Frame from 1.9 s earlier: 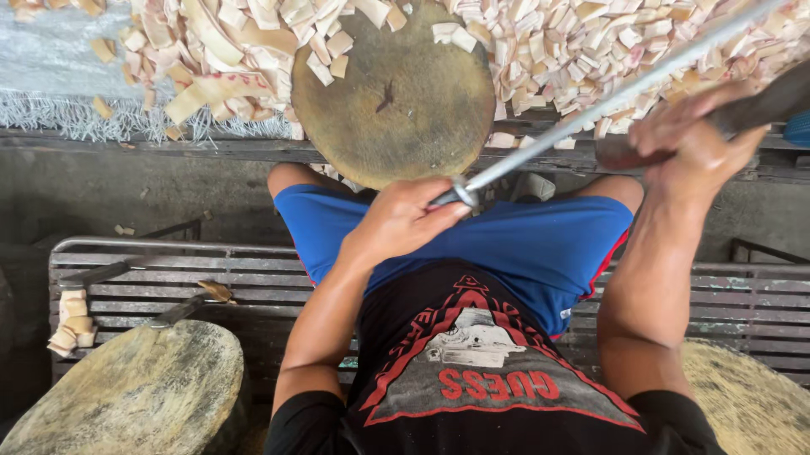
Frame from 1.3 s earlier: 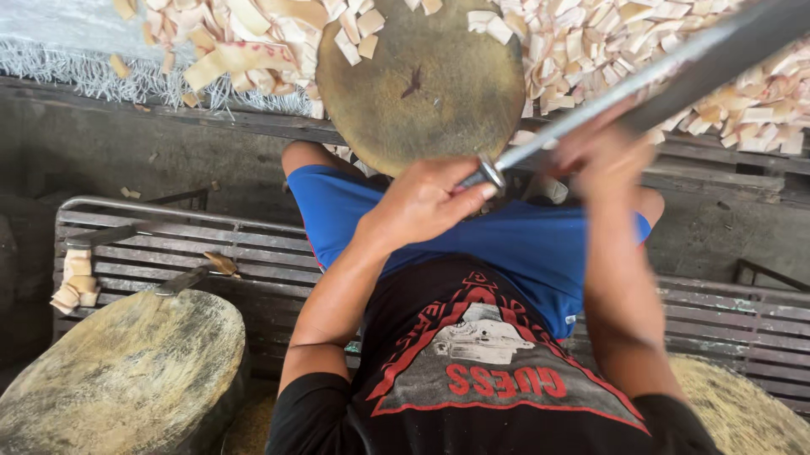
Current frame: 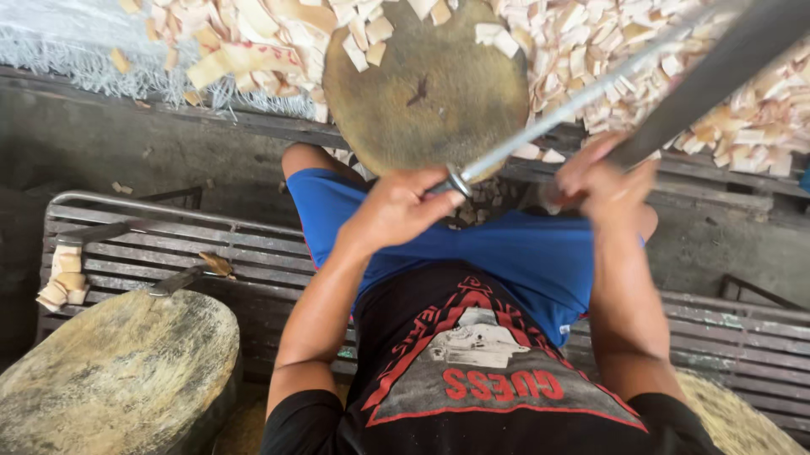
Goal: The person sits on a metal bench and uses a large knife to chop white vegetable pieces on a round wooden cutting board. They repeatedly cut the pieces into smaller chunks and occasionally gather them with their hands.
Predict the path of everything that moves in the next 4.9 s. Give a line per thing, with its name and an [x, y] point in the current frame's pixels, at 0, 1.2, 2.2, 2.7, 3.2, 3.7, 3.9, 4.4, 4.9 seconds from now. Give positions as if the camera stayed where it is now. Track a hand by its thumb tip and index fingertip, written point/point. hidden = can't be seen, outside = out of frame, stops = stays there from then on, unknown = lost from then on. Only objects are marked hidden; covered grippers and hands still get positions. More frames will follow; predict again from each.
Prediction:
large knife: [696, 91] [444, 58] outside outside [579, 11] [517, 79] [524, 94] [582, 116] [632, 134]
honing steel with red and black handle: [544, 124] [403, 32] outside outside outside outside outside outside hidden
pale white strip: hidden hidden hidden hidden hidden [422, 60] [421, 68] [447, 65] [447, 65]
pale white strip: hidden hidden hidden hidden hidden hidden [370, 26] [421, 38] [421, 38]
left hand: [458, 195]/[451, 188] [390, 51]/[385, 51] unknown
right hand: [573, 171]/[576, 170] [470, 178]/[472, 172] [491, 0]/outside [492, 48]/[498, 36] [522, 124]/[526, 109] [511, 170]/[507, 153] [528, 182]/[526, 175] [573, 205]/[597, 178] [599, 217]/[636, 197]

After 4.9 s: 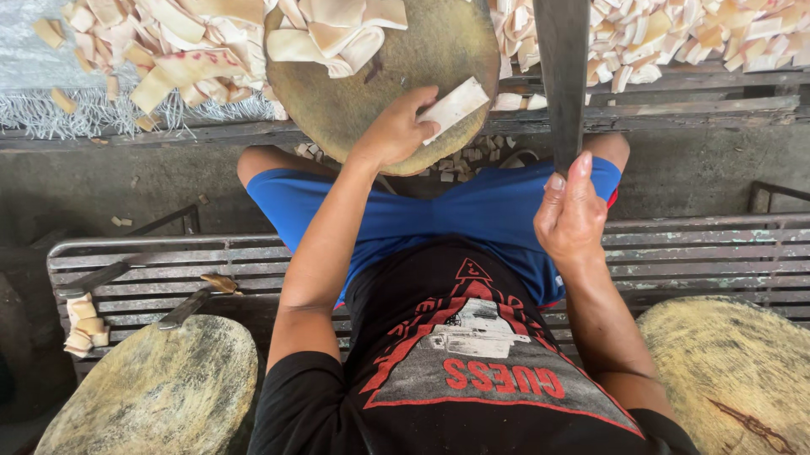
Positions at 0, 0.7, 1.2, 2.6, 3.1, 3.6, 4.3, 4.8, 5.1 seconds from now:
large knife: [564, 82] [479, 81] [495, 71] [525, 41] [562, 42] [532, 55] [514, 55] [558, 59] [485, 58]
pale white strip: hidden hidden hidden [333, 6] outside [472, 100] [445, 115] [457, 111] [452, 113]
left hand: [435, 127]/[434, 90] [435, 116]/[430, 98] [443, 111]/[433, 103] [349, 29]/outside outside [443, 113]/[434, 83] [420, 148]/[414, 118] [436, 142]/[430, 113] [438, 136]/[433, 109]
right hand: [553, 175]/[579, 150] [532, 179]/[533, 137] [534, 171]/[539, 131] [563, 142]/[565, 106] [573, 143]/[591, 101] [555, 165]/[573, 123] [553, 185]/[565, 143] [568, 181]/[589, 145] [539, 181]/[544, 136]

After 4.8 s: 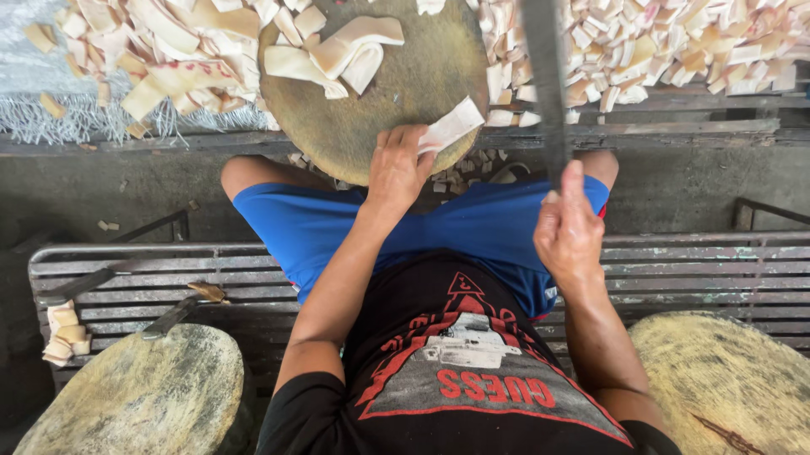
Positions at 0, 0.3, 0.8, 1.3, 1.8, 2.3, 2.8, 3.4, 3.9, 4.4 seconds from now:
large knife: [547, 82] [477, 78] [498, 75] [509, 78] [462, 99] [546, 60] [517, 83] [470, 87] [507, 76] [529, 76]
pale white strip: [353, 39] [353, 39] [353, 39] [353, 39] [349, 30] [308, 28] [449, 110] [444, 122] [453, 112] [449, 116]
left hand: [429, 157]/[423, 129] [430, 152]/[426, 126] [441, 139]/[437, 114] [449, 143]/[433, 110] [334, 60]/[326, 20] [300, 12]/[310, 25] [420, 118]/[421, 111] [417, 153]/[413, 113] [432, 146]/[427, 112] [435, 142]/[427, 110]
right hand: [557, 199]/[577, 165] [529, 197]/[534, 155] [534, 194]/[544, 155] [534, 198]/[550, 162] [519, 210]/[519, 173] [564, 170]/[574, 132] [539, 190]/[553, 149] [527, 200]/[526, 158] [542, 191]/[552, 147] [552, 193]/[567, 154]

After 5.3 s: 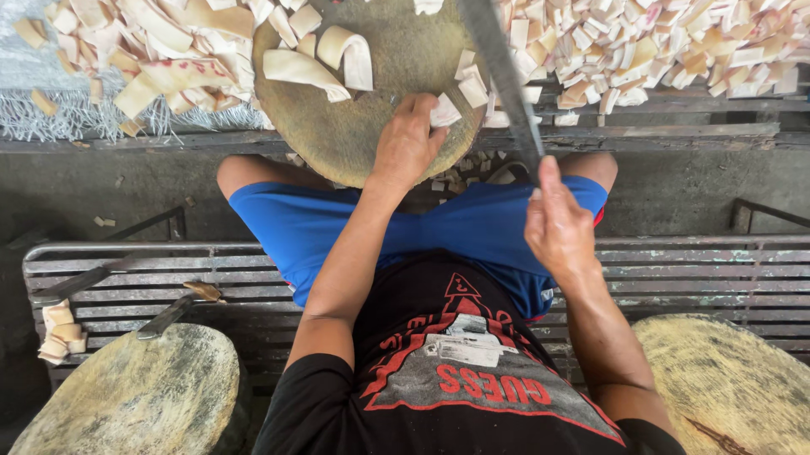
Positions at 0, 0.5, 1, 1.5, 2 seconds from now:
large knife: [505, 78] [479, 92] [539, 68] [535, 82] [561, 82]
pale white strip: [348, 52] [348, 52] [340, 41] [446, 64] [456, 101]
pale white strip: [302, 70] [302, 70] [296, 60] [324, 55] [324, 55]
left hand: [444, 133]/[432, 106] [405, 120]/[384, 91] [370, 64]/[350, 45] [420, 109]/[427, 77] [419, 139]/[434, 105]
right hand: [540, 200]/[552, 162] [524, 206]/[529, 166] [558, 178]/[569, 138] [555, 188]/[569, 150] [555, 186]/[577, 157]

